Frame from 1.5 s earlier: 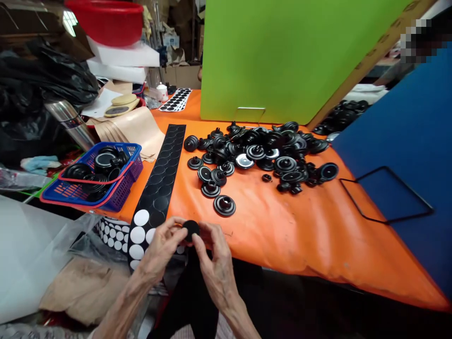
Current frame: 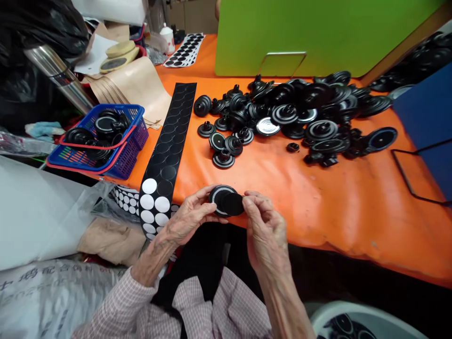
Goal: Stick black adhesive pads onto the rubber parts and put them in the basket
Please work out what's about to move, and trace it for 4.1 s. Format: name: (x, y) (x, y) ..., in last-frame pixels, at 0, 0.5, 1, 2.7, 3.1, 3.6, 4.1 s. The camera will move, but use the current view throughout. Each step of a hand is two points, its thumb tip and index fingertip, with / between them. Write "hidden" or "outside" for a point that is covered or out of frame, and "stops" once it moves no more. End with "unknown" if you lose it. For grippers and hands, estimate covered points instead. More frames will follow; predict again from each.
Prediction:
round black adhesive pad: (232, 203) (226, 203) (222, 202) hidden hidden hidden hidden
round black adhesive pad: hidden hidden hidden (169, 191) (168, 185) (183, 192) (248, 193)
long strip of black adhesive pads: (167, 151) (167, 151) (167, 151) (156, 159) (157, 156) (160, 151) (160, 151)
left hand: (222, 204)/(225, 187) (223, 208)/(226, 190) (221, 202)/(223, 191) (155, 190)/(158, 184) (157, 188)/(161, 180) (184, 189)/(182, 192) (231, 159)/(228, 153)
right hand: (245, 198)/(242, 203) (240, 199)/(237, 203) (235, 198)/(234, 203) (163, 197)/(169, 186) (173, 187)/(170, 186) (189, 202)/(188, 191) (258, 195)/(254, 199)

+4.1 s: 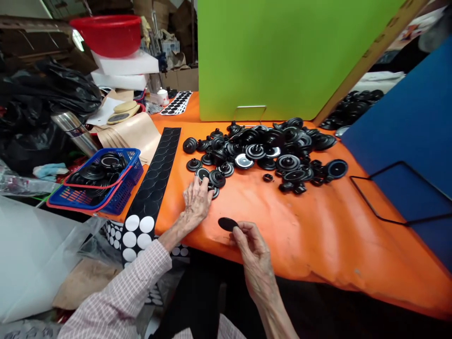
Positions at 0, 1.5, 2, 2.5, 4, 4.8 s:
black round rubber part: (211, 191) (203, 226) (202, 226) (200, 227) (100, 180) (100, 180)
round black adhesive pad: (227, 224) (203, 227) (202, 227) (199, 228) hidden hidden
left hand: (214, 192)/(211, 187) (198, 232)/(203, 215) (199, 233)/(204, 216) (197, 225)/(197, 217) (132, 216)/(135, 221) (136, 216)/(133, 220)
right hand: (235, 226)/(233, 230) (213, 224)/(212, 231) (212, 224)/(211, 232) (208, 226)/(208, 230) (140, 209)/(141, 203) (157, 216)/(152, 221)

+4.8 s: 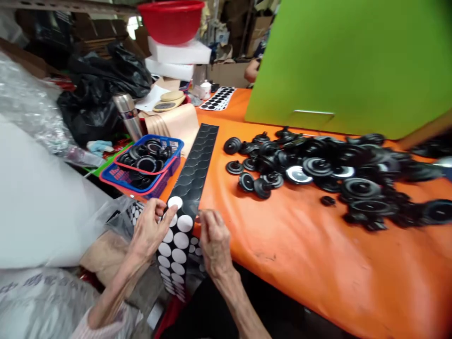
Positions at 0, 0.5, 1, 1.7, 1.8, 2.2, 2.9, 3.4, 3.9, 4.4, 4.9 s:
black round rubber part: (262, 187) (262, 187) (239, 205) (239, 225) (241, 226) (241, 229) (255, 239) (254, 239) (250, 238) (250, 237) (250, 231)
round black adhesive pad: (198, 217) (267, 229) (288, 250) (315, 214) (298, 229) (279, 250) (262, 242) (258, 242) (254, 240) (253, 239) hidden
long strip of black adhesive pads: (191, 181) (204, 179) stops
left hand: (181, 208)/(175, 210) (240, 201)/(250, 191) (251, 194)/(244, 204) (248, 230)/(250, 226) (248, 229)/(250, 226) (249, 231)/(244, 228) (260, 252)/(260, 225) (259, 250)/(259, 224) (258, 239)/(255, 226) (252, 241)/(248, 223) (256, 230)/(254, 232)
right hand: (204, 214)/(195, 217) (278, 230)/(272, 235) (305, 250)/(295, 252) (312, 220)/(316, 218) (312, 233)/(309, 233) (293, 255)/(291, 258) (278, 246)/(271, 251) (273, 245)/(268, 251) (266, 243)/(264, 248) (263, 241)/(265, 241) (355, 222)/(345, 214)

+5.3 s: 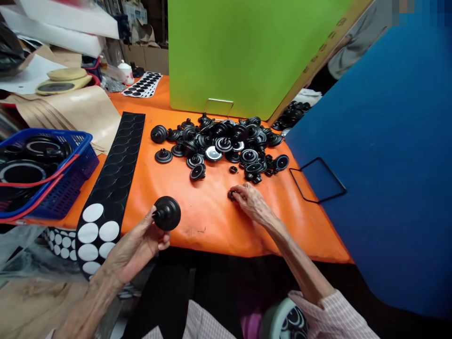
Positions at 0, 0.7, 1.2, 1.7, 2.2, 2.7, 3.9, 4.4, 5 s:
black round rubber part: (167, 213) (177, 219) (182, 223) (178, 214) (165, 192) (161, 194) stops
black round rubber part: (198, 172) (198, 172) (198, 172) (198, 172) (196, 184) (177, 215) (181, 220) stops
small black plastic nut: (232, 195) (187, 224) (181, 236) hidden hidden hidden hidden hidden hidden
small black plastic nut: (233, 169) (233, 169) (233, 169) (233, 169) (233, 169) (225, 175) (194, 224) (185, 232) (196, 209)
left hand: (159, 208)/(165, 215) (176, 220)/(182, 213) (180, 229)/(183, 214) (177, 212)/(180, 207) (180, 194)/(170, 182) (173, 205)/(178, 208) (183, 221)/(185, 213) (183, 225)/(186, 215) (181, 222)/(183, 212)
right hand: (235, 192)/(230, 194) (185, 231)/(182, 216) (186, 228)/(186, 216) (184, 211)/(181, 210) (201, 185)/(197, 191) (223, 175)/(220, 174) (190, 231)/(187, 218) (189, 230)/(192, 213) (185, 222)/(185, 217)

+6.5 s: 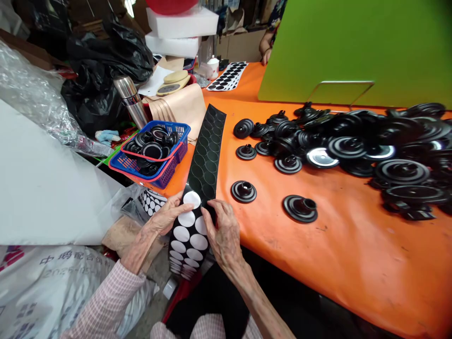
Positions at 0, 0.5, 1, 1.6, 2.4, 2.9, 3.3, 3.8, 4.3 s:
black round rubber part: (244, 191) (244, 191) (247, 190) (260, 215) (229, 173) stops
black round rubber part: (300, 208) (300, 208) (300, 208) (300, 208) (310, 209) (287, 234) (284, 242) (283, 243) (280, 250)
round black adhesive pad: (208, 206) (219, 216) (281, 232) (296, 241) (361, 263) (321, 251) (294, 247) (290, 246) (291, 257)
long strip of black adhesive pads: (203, 169) (195, 164) stops
left hand: (199, 206)/(201, 195) (202, 207)/(194, 208) (252, 194)/(249, 183) (265, 215)/(266, 211) (316, 211)/(322, 199) (304, 240)/(308, 231) (298, 260)/(305, 238) (299, 261)/(304, 239) (300, 262)/(298, 245)
right hand: (205, 208)/(203, 203) (230, 224)/(218, 216) (294, 234)/(286, 240) (313, 247)/(310, 257) (398, 274)/(371, 268) (348, 258)/(334, 262) (316, 253)/(305, 259) (311, 252)/(303, 258) (309, 263)/(303, 267)

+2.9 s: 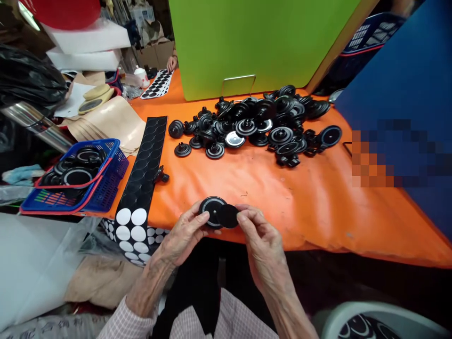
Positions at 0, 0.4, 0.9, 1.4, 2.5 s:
black round rubber part: (160, 175) (160, 175) (160, 175) (160, 175) (150, 178)
black round rubber part: (213, 211) (214, 218) (213, 219) (211, 226) (107, 230)
round black adhesive pad: (227, 216) (214, 220) (213, 221) (210, 230) (88, 239)
left hand: (214, 212)/(220, 204) (214, 229)/(219, 209) (213, 231)/(219, 211) (211, 231)/(215, 217) (80, 236)/(102, 222)
right hand: (239, 213)/(238, 220) (225, 219)/(223, 226) (223, 219)/(223, 226) (222, 229)/(222, 233) (156, 181)/(153, 176)

